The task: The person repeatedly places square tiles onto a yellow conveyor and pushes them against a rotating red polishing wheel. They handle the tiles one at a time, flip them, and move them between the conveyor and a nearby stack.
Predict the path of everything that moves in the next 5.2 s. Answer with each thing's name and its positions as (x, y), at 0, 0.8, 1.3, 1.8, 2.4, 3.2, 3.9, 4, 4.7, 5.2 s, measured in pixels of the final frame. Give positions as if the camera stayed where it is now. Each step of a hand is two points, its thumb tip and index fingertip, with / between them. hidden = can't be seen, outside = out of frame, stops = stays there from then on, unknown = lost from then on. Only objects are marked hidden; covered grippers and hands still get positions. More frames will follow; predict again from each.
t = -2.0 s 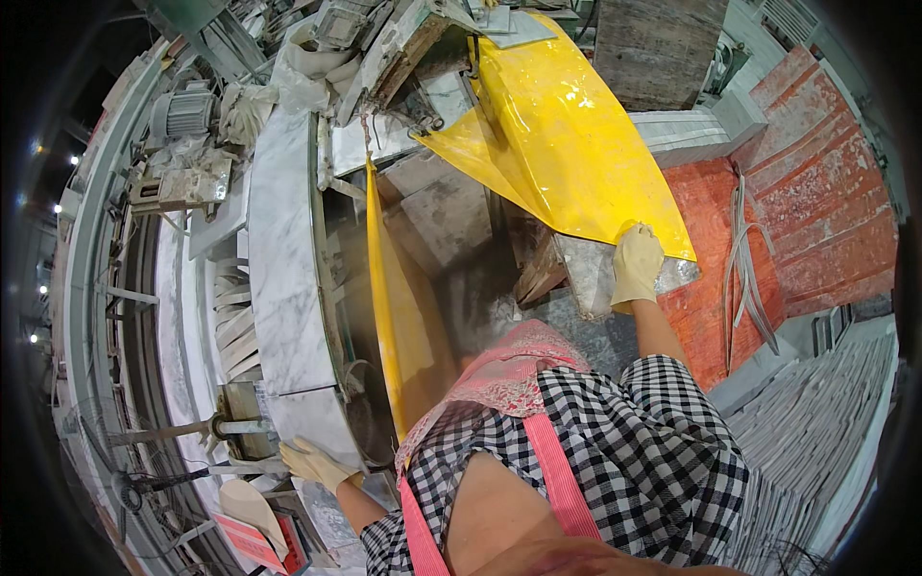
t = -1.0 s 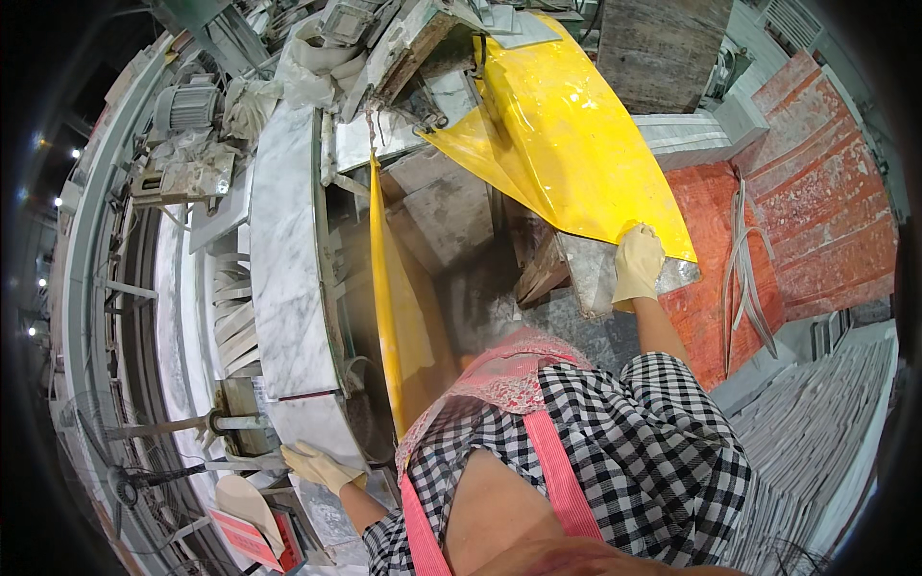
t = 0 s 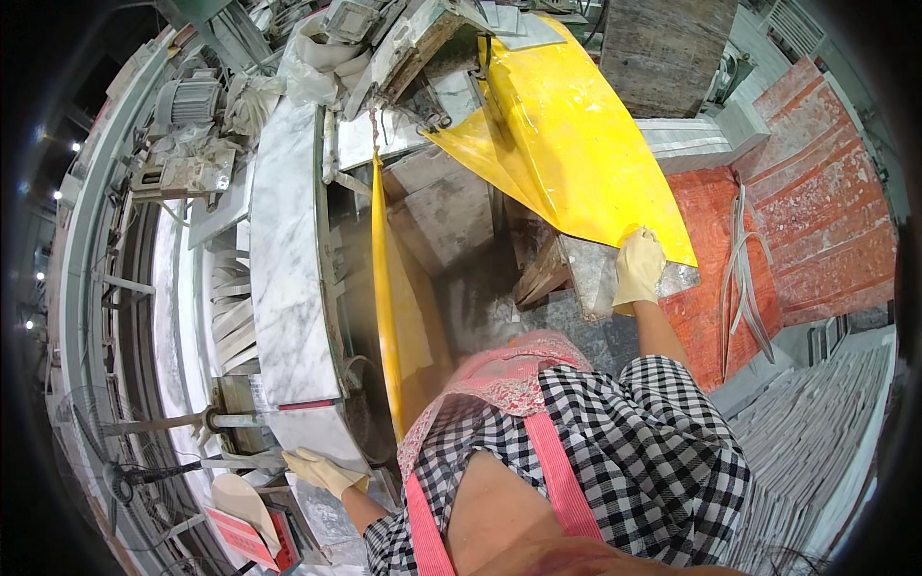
square white marble tile: (317, 441) (323, 447) (321, 451) (309, 472) (326, 488) (476, 195) (547, 187) (548, 187) (547, 153) (547, 153)
left hand: (296, 448)/(282, 451) (300, 449)/(294, 460) (302, 459)/(308, 467) (287, 486)/(295, 491) (332, 513)/(332, 512) (422, 232)/(429, 230) (503, 198)/(501, 204) (503, 199)/(500, 206) (515, 168)/(509, 183) (398, 198)/(397, 189)
right hand: (632, 239)/(638, 237) (632, 240)/(638, 237) (624, 207)/(630, 200) (512, 45)/(506, 3) (487, 37)/(490, 25) (527, 34)/(528, 54) (582, 180)/(581, 181) (581, 180)/(583, 181) (582, 142)/(584, 148) (586, 148)/(589, 148)

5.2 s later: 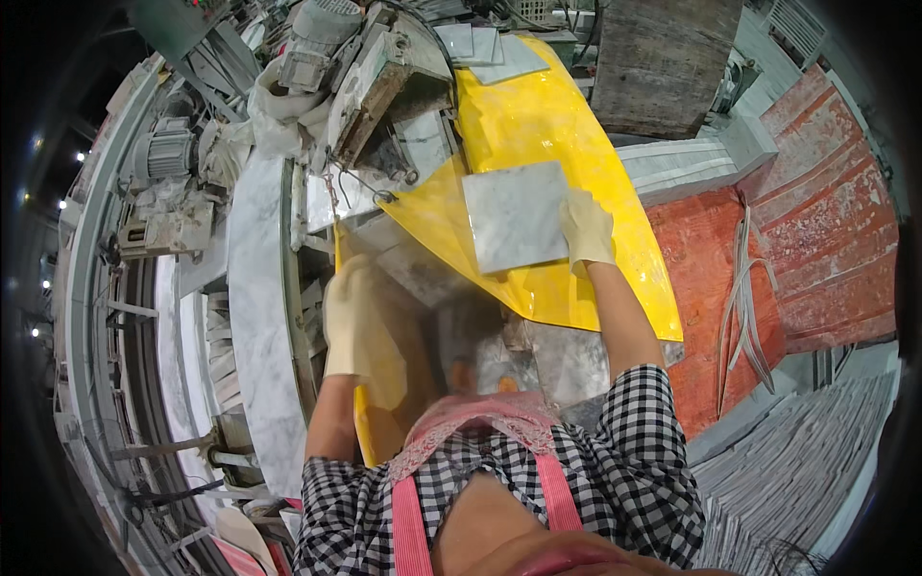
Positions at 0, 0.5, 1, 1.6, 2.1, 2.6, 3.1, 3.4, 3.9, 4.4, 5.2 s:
square white marble tile: (284, 469) (284, 469) (284, 469) (284, 469) (284, 469) (284, 469) (288, 494) (283, 463) (280, 475) (270, 396) (503, 207)
left hand: (360, 276)/(361, 262) (286, 417)/(267, 410) (291, 423)/(274, 417) (295, 426)/(276, 422) (294, 431)/(277, 426) (297, 439)/(279, 432) (284, 475)/(265, 483) (291, 479)/(276, 493) (262, 492)/(271, 479) (279, 430)/(241, 405) (490, 221)/(493, 224)
right hand: (567, 201)/(571, 199) (532, 242)/(534, 214) (535, 240)/(538, 213) (537, 241)/(540, 213) (509, 102)/(511, 61) (428, 19)/outside (538, 222)/(537, 196) (539, 232)/(539, 204) (532, 231)/(532, 203) (555, 226)/(561, 206) (541, 211)/(557, 184)

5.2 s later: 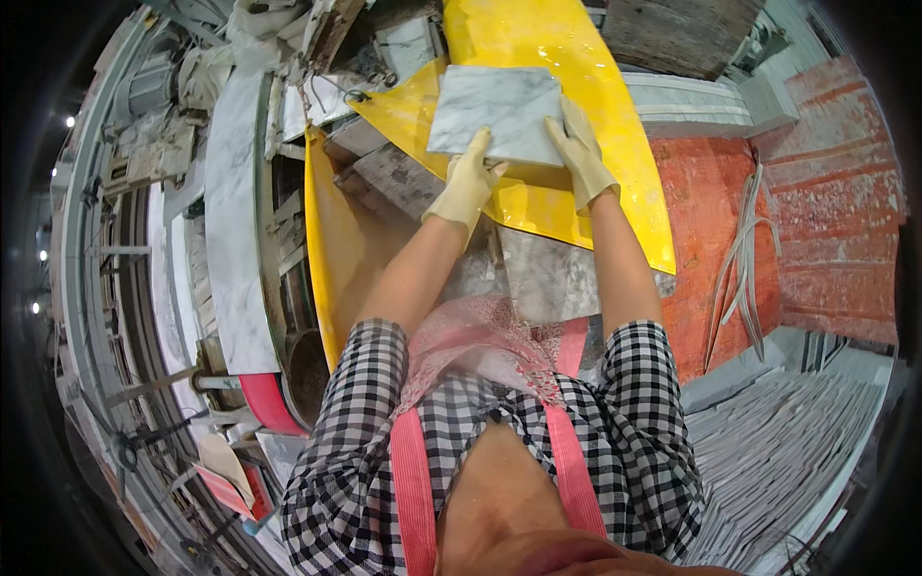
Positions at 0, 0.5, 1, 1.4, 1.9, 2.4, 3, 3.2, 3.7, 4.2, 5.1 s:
left hand: (483, 129)/(486, 134) (443, 118)/(428, 102) (454, 133)/(437, 114) (461, 137)/(434, 121) (373, 161)/(353, 128) (254, 322)/(234, 321) (259, 322)/(243, 319) stops
right hand: (540, 121)/(559, 96) (550, 131)/(563, 105) (554, 134)/(563, 111) (549, 135)/(558, 110) (547, 141)/(557, 116) (549, 148)/(570, 122) stops

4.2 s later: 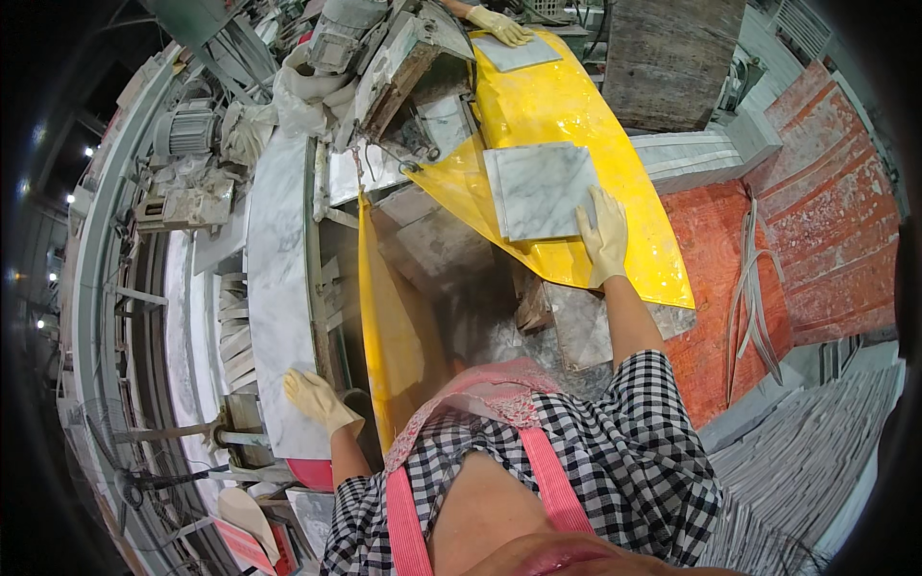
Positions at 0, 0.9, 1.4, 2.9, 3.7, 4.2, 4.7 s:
left hand: (305, 372)/(290, 369) (305, 373)/(290, 370) (305, 373)/(289, 370) (296, 390)/(276, 387) (302, 397)/(284, 393) (302, 401)/(285, 397) (303, 405)/(287, 400)

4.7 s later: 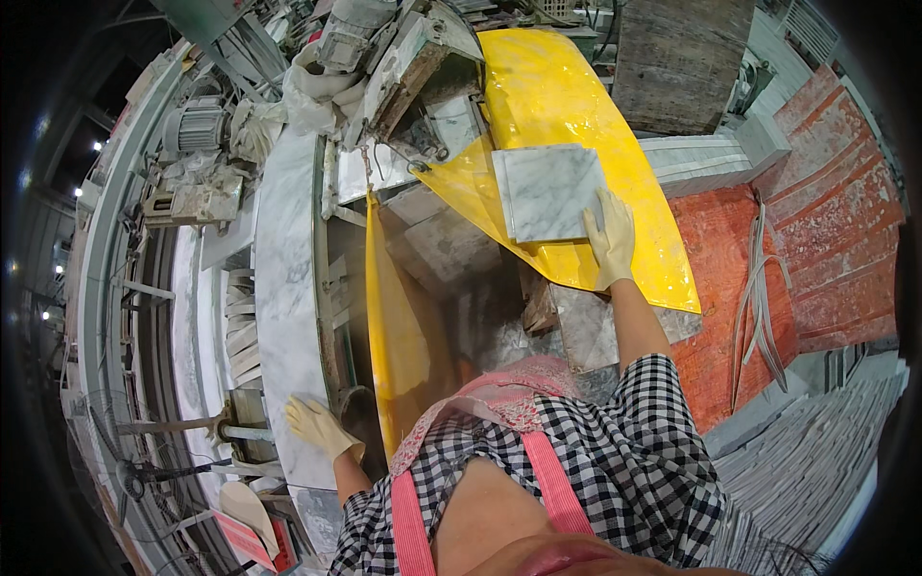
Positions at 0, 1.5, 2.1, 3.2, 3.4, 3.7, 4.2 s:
square white marble tile: (308, 454) (310, 456) (320, 456) (342, 292) (470, 199) (533, 184) (533, 187)
left hand: (308, 402)/(291, 397) (302, 458)/(284, 462) (297, 457)/(289, 462) (285, 353)/(281, 343) (407, 222)/(414, 223) (492, 180)/(496, 190) (488, 175)/(471, 175)
right hand: (588, 211)/(602, 191) (588, 210)/(601, 191) (586, 210)/(600, 191) (578, 204)/(585, 186) (591, 198)/(592, 187) (587, 201)/(593, 184) (568, 213)/(586, 185)

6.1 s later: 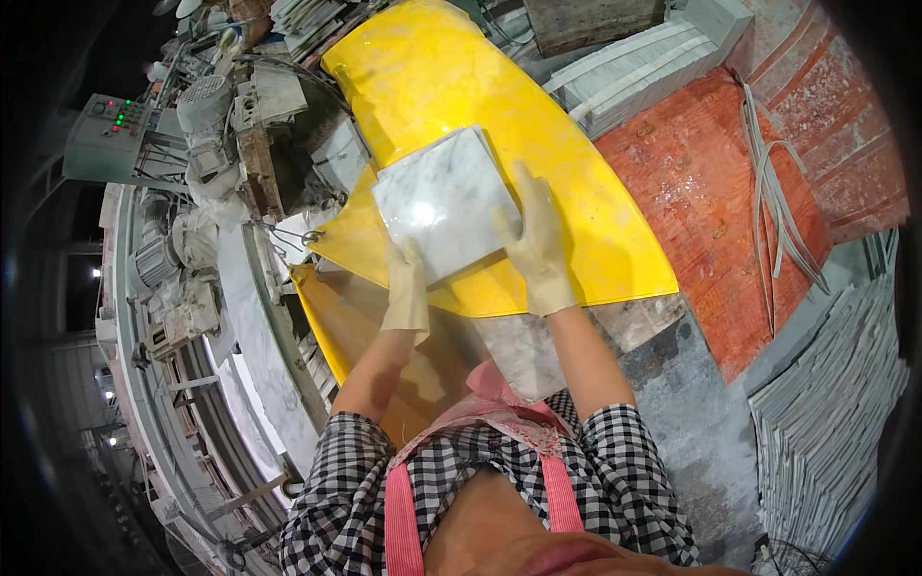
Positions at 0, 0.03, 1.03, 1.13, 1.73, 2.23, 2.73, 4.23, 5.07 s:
square white marble tile: (447, 204) (445, 204) (407, 276) (407, 276) (407, 276) (407, 276) (407, 276) hidden hidden
square white marble tile: hidden hidden (337, 450) (350, 455) (334, 476) (260, 490) (406, 267) (446, 243) hidden
square white marble tile: hidden hidden hidden hidden (286, 440) (286, 440) (286, 440) (271, 449) (399, 264)
left hand: (408, 236)/(394, 233) (408, 237)/(394, 233) (316, 444)/(306, 445) (317, 453)/(308, 454) (309, 487)/(313, 487) (244, 518)/(251, 506) (344, 273)/(366, 278) (261, 450)/(261, 449) (345, 284)/(363, 270)
right hand: (499, 209)/(515, 171) (493, 214)/(505, 176) (495, 218)/(495, 187) (496, 233)/(497, 202) (495, 254)/(496, 224) (487, 255)/(489, 225) (497, 240)/(490, 219) (487, 257)/(506, 213) (491, 242)/(492, 215)

